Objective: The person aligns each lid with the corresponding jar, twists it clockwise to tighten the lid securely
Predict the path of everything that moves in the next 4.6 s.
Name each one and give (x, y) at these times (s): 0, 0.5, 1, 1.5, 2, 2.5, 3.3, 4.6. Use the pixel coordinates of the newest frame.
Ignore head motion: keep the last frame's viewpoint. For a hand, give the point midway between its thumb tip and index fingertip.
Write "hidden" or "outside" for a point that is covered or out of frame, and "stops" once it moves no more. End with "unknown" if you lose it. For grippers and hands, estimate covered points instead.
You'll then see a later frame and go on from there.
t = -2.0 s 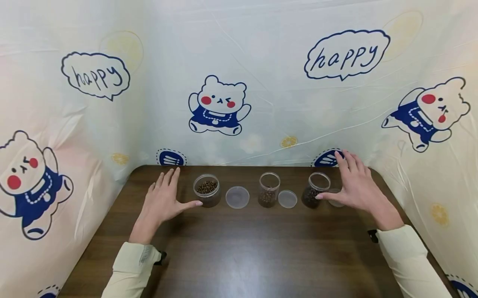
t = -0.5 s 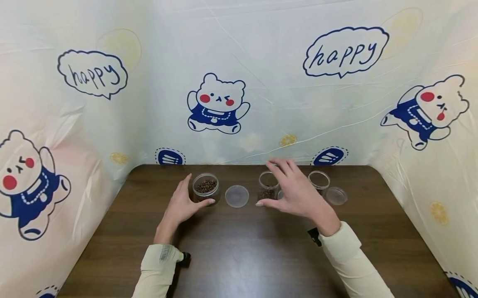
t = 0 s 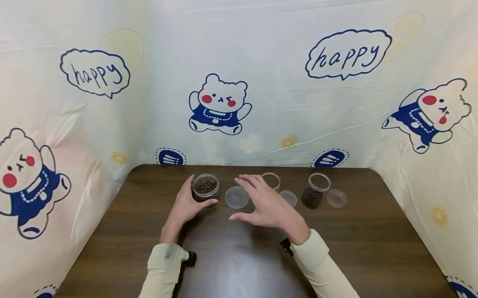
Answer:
wide clear jar of brown beans: (206, 189) (206, 189) (206, 189) (207, 188) (207, 188) (207, 188) (208, 190) (237, 218)
large clear plastic lid: (237, 197) (237, 197) (237, 197) (232, 197) (232, 198) (231, 200) (231, 195) (272, 226)
left hand: (197, 187) (197, 188) (199, 187) (201, 188) (201, 189) (201, 189) (204, 189) (234, 218)
right hand: (227, 198) (222, 200) (222, 200) (224, 197) (225, 196) (223, 196) (220, 192) (260, 222)

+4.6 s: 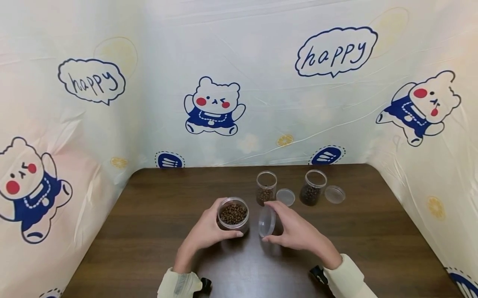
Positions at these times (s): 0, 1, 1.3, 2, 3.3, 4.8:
wide clear jar of brown beans: (233, 217) (251, 231) stops
large clear plastic lid: (267, 223) (282, 235) (283, 235) (282, 228) (260, 219) (252, 226)
left hand: (231, 217) (248, 231) stops
right hand: (256, 220) (277, 236) (278, 236) (277, 230) (251, 220) (242, 227)

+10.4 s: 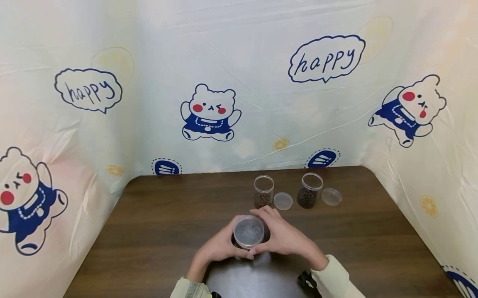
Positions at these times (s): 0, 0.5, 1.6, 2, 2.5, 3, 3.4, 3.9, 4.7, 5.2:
wide clear jar of brown beans: (249, 235) (248, 235) (247, 236) (247, 236) (248, 236) (247, 236) (245, 233) (234, 220) (217, 201) (211, 197)
large clear plastic lid: (249, 231) (248, 231) (247, 232) (247, 232) (248, 231) (247, 231) (245, 229) (233, 216) (216, 196) (211, 192)
left hand: (245, 236) (245, 235) (245, 234) (245, 235) (240, 237) (239, 237) (238, 234) (222, 221) (205, 202) (199, 198)
right hand: (242, 232) (240, 231) (240, 234) (240, 231) (244, 236) (245, 241) (243, 237) (229, 222) (213, 201) (208, 198)

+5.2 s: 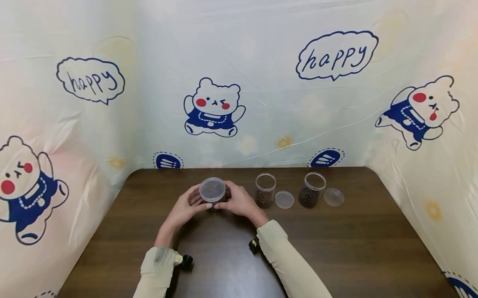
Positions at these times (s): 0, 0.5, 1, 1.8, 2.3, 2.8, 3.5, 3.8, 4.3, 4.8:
left hand: (200, 194) (200, 195) (199, 195) (194, 189) (198, 178) (217, 178) (250, 187) (254, 188) (261, 189) (261, 187)
right hand: (209, 194) (209, 194) (208, 195) (213, 191) (217, 191) (246, 183) (269, 186) (269, 192) (269, 198) (270, 199)

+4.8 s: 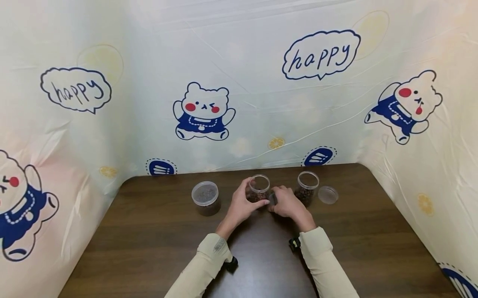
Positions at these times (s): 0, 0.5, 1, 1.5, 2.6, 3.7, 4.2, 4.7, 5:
narrow clear jar of brown beans: (258, 190) (258, 190) (256, 190) (256, 196) (251, 224) stops
small clear plastic lid: (273, 199) (273, 199) (272, 198) (274, 205) (280, 233) (282, 234) (279, 233) (283, 224) (284, 227)
left hand: (254, 188) (255, 190) (255, 189) (255, 196) (249, 226) (250, 229) stops
right hand: (264, 200) (266, 200) (265, 198) (266, 205) (271, 236) (277, 236) (275, 235) (274, 226) (275, 227)

